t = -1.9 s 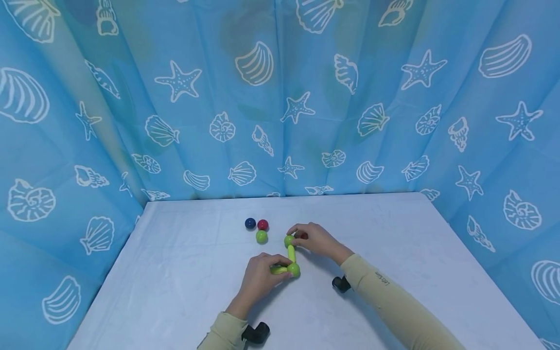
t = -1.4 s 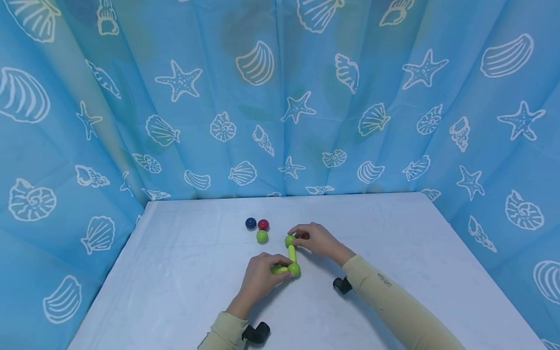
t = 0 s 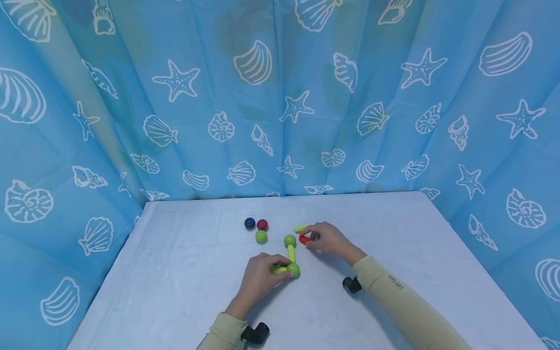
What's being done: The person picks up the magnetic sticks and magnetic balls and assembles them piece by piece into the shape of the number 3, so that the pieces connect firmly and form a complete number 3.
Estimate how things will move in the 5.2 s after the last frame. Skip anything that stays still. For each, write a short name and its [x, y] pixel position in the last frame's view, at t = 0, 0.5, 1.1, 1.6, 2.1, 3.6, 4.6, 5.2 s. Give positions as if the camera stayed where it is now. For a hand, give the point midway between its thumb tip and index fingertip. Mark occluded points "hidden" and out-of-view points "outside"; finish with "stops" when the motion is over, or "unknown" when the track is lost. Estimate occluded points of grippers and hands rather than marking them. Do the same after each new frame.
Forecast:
red magnetic stick: [305, 239] [305, 247] [303, 239] [295, 225] [289, 224] [288, 228] stops
right hand: [307, 238] [306, 247] [305, 238] [297, 220] [292, 218] [291, 223] [293, 221] [284, 218]

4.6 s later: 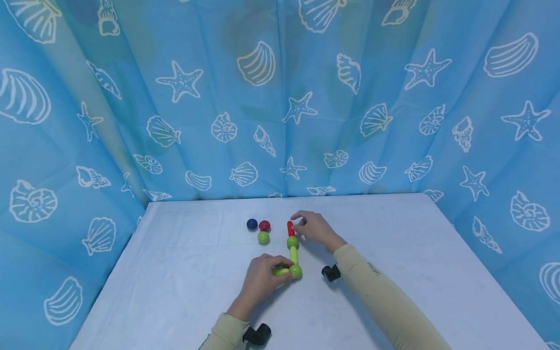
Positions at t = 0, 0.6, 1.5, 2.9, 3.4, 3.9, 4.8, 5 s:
red magnetic ball: [264, 226] [264, 226] [265, 225] [282, 216] [288, 215] [290, 218] stops
right hand: [296, 222] [287, 218] [268, 222] [284, 215] [290, 213] [293, 215] stops

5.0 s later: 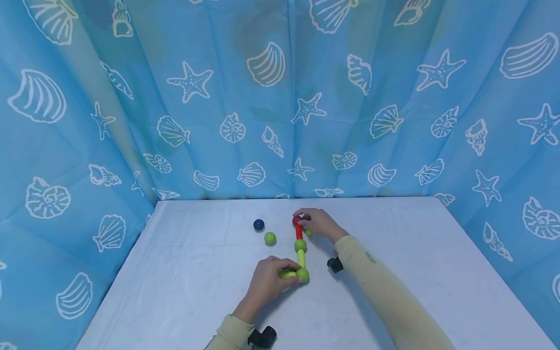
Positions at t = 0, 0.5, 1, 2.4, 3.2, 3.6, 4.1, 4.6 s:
lime green magnetic stick: [309, 232] [309, 232] [309, 232] [314, 237] [316, 234] [309, 221] [295, 216] [288, 216]
right hand: [300, 218] [301, 218] [308, 216] [319, 235] [322, 232] [314, 221] [300, 216] [293, 215]

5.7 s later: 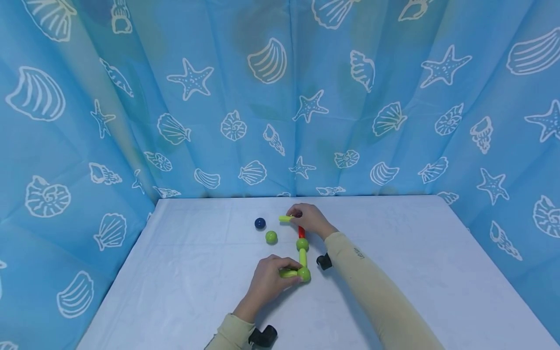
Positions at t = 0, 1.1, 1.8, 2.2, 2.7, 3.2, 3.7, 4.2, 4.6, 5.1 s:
lime green magnetic ball: [271, 237] [271, 237] [271, 237] [271, 237] [271, 237] [271, 232] [272, 228] [273, 225] stops
left hand: [306, 268] [306, 268] [305, 266] [281, 243] [278, 235] [279, 229] [278, 224] [279, 221] stops
right hand: [293, 217] [303, 216] stops

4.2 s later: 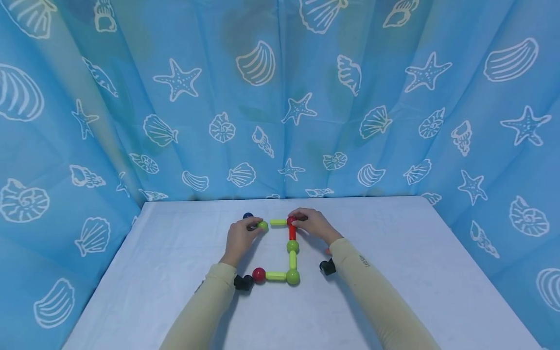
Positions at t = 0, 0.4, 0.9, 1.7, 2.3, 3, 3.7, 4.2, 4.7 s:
orange magnetic stick: hidden hidden [330, 252] [330, 252] [330, 252] [334, 251] [322, 250] [316, 251] [314, 243]
right hand: [295, 218] [295, 219] [294, 219] [295, 218] [312, 227] [333, 245] [326, 248] [320, 248] [317, 240]

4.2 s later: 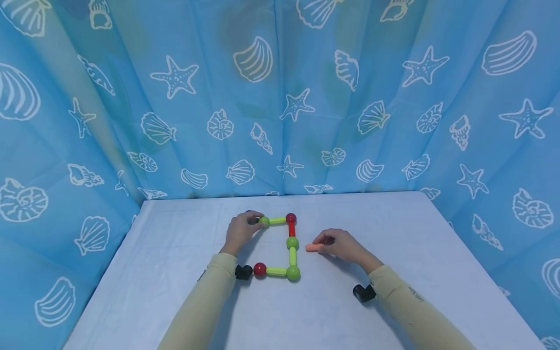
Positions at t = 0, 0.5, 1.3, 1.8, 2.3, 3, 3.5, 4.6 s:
orange magnetic stick: [315, 247] [313, 239] [277, 237] [277, 241] stops
left hand: [269, 219] [269, 219] [269, 219] [269, 219] [269, 219] [269, 218] [253, 215] [255, 220]
right hand: [319, 245] [317, 237] [283, 236] [283, 238] [289, 237] [296, 238] stops

